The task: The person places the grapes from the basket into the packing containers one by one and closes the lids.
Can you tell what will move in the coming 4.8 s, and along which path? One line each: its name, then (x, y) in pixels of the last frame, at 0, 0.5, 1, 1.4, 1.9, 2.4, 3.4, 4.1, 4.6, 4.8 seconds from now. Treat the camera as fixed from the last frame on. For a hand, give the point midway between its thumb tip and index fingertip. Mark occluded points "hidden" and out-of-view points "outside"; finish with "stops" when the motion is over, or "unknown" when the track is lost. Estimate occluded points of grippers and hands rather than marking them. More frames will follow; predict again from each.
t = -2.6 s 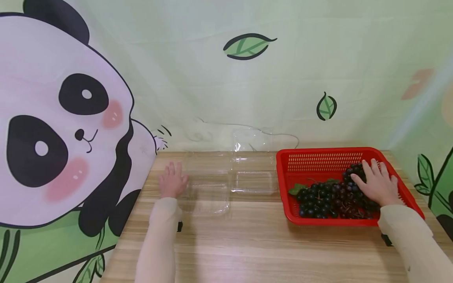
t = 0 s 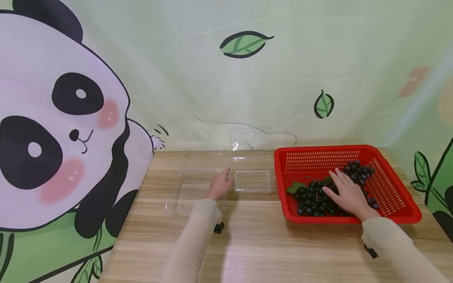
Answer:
left hand: (228, 171) (229, 171) (230, 171) (229, 172) (228, 173) (231, 174) (234, 176) (233, 184) stops

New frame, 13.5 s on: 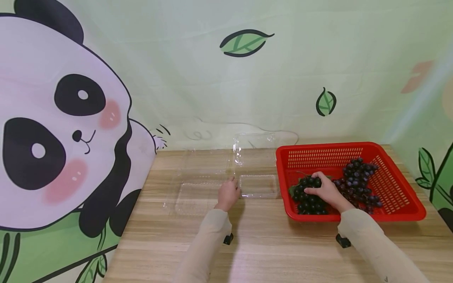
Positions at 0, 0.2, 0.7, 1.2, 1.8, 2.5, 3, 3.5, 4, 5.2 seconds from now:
dark grape bunch with green leaves: (312, 193) (312, 193) (312, 193) (312, 192) (312, 191) (316, 186) (316, 179) (316, 177) (316, 175) (313, 168)
right hand: (299, 180) (299, 179) (300, 178) (301, 176) (301, 176) (306, 170) (308, 164) (308, 162) (308, 159) (306, 152)

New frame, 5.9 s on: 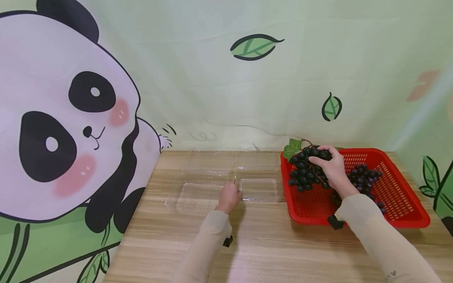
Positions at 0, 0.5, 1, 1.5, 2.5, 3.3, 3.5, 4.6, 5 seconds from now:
dark grape bunch with green leaves: (309, 167) (297, 165) (284, 167) (274, 168) (263, 173) (259, 176) (258, 177) (260, 182) (259, 183)
right hand: (303, 151) (291, 151) (279, 152) (270, 153) (258, 158) (255, 161) (255, 162) (257, 168) (256, 170)

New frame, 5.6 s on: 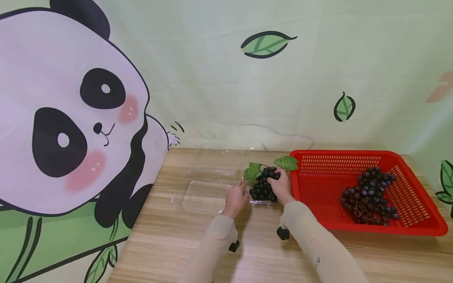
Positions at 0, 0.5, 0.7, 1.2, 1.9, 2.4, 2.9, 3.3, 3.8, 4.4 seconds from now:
right hand: (265, 172) (267, 172) (268, 172) (269, 172) (272, 174) (267, 175) (269, 164) stops

